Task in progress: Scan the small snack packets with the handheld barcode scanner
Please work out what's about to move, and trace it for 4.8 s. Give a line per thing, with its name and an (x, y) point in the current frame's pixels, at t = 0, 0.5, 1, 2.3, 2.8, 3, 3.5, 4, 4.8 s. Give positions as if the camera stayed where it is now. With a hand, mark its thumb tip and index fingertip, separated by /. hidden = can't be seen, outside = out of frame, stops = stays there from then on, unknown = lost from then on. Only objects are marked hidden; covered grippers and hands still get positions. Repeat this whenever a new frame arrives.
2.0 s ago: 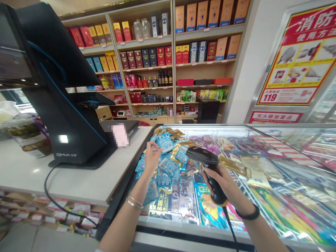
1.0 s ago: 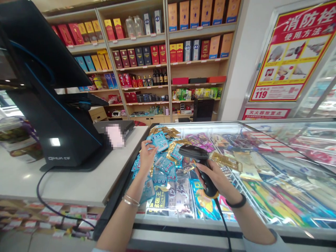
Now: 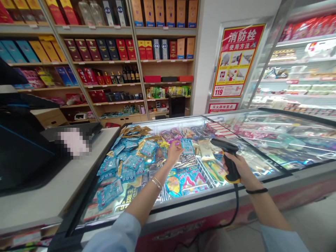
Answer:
black handheld barcode scanner: (228, 155) (230, 161) (211, 154) (166, 156) (157, 151) (156, 152) (156, 153) (154, 154) (153, 155)
blue snack packet: hidden hidden hidden (122, 152) (120, 149) (120, 148) stops
left hand: (184, 149)/(180, 144) (179, 152)/(181, 152) (152, 146)/(151, 146) (126, 145)/(122, 148) unknown
right hand: (223, 153)/(223, 157) (224, 158)/(225, 162) (206, 153)/(207, 155) (161, 154)/(165, 160) (152, 151)/(156, 156) (150, 154)/(156, 158) (152, 156)/(157, 162) (150, 159)/(158, 165) (149, 158)/(155, 163)

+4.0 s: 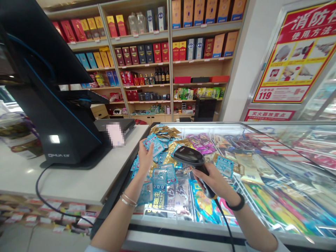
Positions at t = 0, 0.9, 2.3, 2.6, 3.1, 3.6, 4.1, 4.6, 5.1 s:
black handheld barcode scanner: (194, 164) (194, 164) (330, 201) (331, 202) (289, 185) (225, 170) (209, 162) (210, 164) (209, 171)
blue snack packet: (153, 146) (153, 145) (239, 169) (240, 172) (244, 176) stops
blue snack packet: hidden hidden hidden hidden (179, 153) (179, 153) (180, 153) (177, 154) (168, 153)
left hand: (152, 143)/(148, 141) (152, 143)/(148, 139) (241, 170)/(232, 158) (231, 169)/(231, 159) (208, 158)/(210, 154) (175, 156)/(170, 152) (177, 157)/(173, 152) (170, 146)/(170, 146) (163, 143)/(163, 143)
right hand: (191, 169)/(197, 178) (190, 167)/(195, 174) (323, 194)/(319, 202) (324, 197)/(318, 205) (282, 179)/(276, 182) (220, 168)/(220, 172) (206, 159)/(206, 164) (208, 162)/(207, 166) (207, 169)/(206, 173)

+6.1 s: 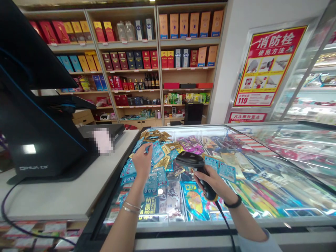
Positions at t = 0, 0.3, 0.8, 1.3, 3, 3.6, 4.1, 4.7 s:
black handheld barcode scanner: (196, 169) (196, 169) (196, 169) (196, 170) (290, 181) (267, 179) (212, 162) (187, 160)
blue snack packet: (156, 153) (157, 154) (157, 154) (156, 153) (233, 173) (241, 178) stops
left hand: (151, 146)/(151, 145) (151, 146)/(152, 145) (150, 146)/(151, 145) (149, 146)/(150, 145) (223, 172)/(230, 168) (202, 163)/(207, 161) (153, 156)/(155, 155) (162, 162)/(158, 158)
right hand: (193, 171)/(197, 180) (193, 172)/(197, 180) (194, 173)/(198, 181) (193, 173)/(198, 180) (283, 177)/(279, 181) (258, 175)/(255, 177) (207, 160)/(209, 164) (185, 161)/(187, 166)

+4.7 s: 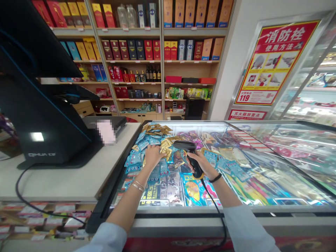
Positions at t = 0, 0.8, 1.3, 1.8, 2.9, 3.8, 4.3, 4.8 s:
black handheld barcode scanner: (189, 154) (190, 159) (189, 162) (191, 162) (192, 168) (249, 163) (279, 177) (267, 173)
gold snack packet: (165, 149) (159, 147) (158, 147) (157, 147) (156, 150) (184, 152) (227, 163) (231, 167)
left hand: (164, 155)/(160, 151) (156, 143)/(154, 142) (156, 141)/(154, 140) (154, 141)/(153, 139) (154, 142)/(153, 141) (180, 145)/(178, 144) (219, 160)/(223, 155) (204, 151)/(205, 147)
right hand: (187, 155)/(188, 160) (188, 159)/(188, 162) (187, 164)/(190, 169) (189, 166)/(190, 169) (192, 177)/(198, 179) (246, 162)/(242, 165) (274, 174)/(269, 176) (260, 169)/(258, 171)

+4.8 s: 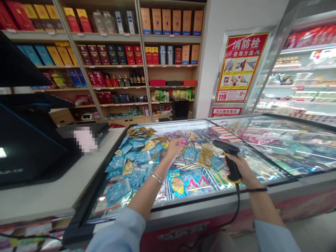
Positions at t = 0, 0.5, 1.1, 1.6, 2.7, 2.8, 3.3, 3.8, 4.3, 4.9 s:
black handheld barcode scanner: (230, 157) (184, 151) (172, 153) (172, 152) (163, 158) (163, 159) (162, 158) (163, 158) (181, 151) (230, 150)
blue snack packet: hidden hidden (144, 159) (144, 159) (130, 146) (130, 147) (129, 147) (129, 147) (142, 148) (192, 148)
left hand: (183, 146)/(184, 143) (139, 148)/(139, 145) (142, 156)/(136, 156) (142, 158)/(138, 155) (126, 143)/(123, 140) (126, 143)/(123, 139) (126, 143)/(123, 139) (126, 143)/(123, 139) (142, 145)/(142, 142) (191, 148)/(191, 141)
right hand: (224, 154)/(225, 157) (180, 151)/(183, 154) (169, 154)/(173, 159) (170, 154)/(172, 157) (158, 164)/(166, 168) (159, 164)/(166, 168) (158, 162)/(165, 168) (159, 163)/(163, 165) (177, 154)/(181, 158) (226, 148)/(224, 149)

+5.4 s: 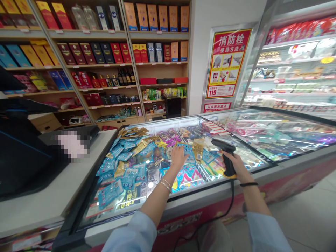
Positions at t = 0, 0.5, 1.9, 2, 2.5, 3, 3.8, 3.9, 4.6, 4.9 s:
black handheld barcode scanner: (226, 153) (223, 151) (156, 153) (156, 153) (157, 152) (158, 151) (154, 152) (153, 152) (161, 151) (193, 141)
blue snack packet: hidden hidden (123, 158) (124, 157) (126, 158) (126, 152) (122, 145) (122, 144) (130, 147) (164, 134)
left hand: (187, 154)/(185, 147) (183, 149)/(181, 144) (124, 156)/(113, 156) (126, 157)/(114, 157) (128, 160)/(120, 155) (130, 153)/(126, 150) (122, 145)/(119, 141) (122, 144)/(119, 140) (131, 144)/(128, 141) (165, 134)/(162, 130)
right hand: (221, 152)/(221, 154) (218, 150)/(218, 152) (152, 154)/(155, 157) (152, 154)/(155, 157) (153, 153)/(155, 155) (154, 153)/(157, 156) (149, 156)/(156, 162) (148, 156)/(156, 163) (157, 154)/(163, 160) (189, 143)/(191, 147)

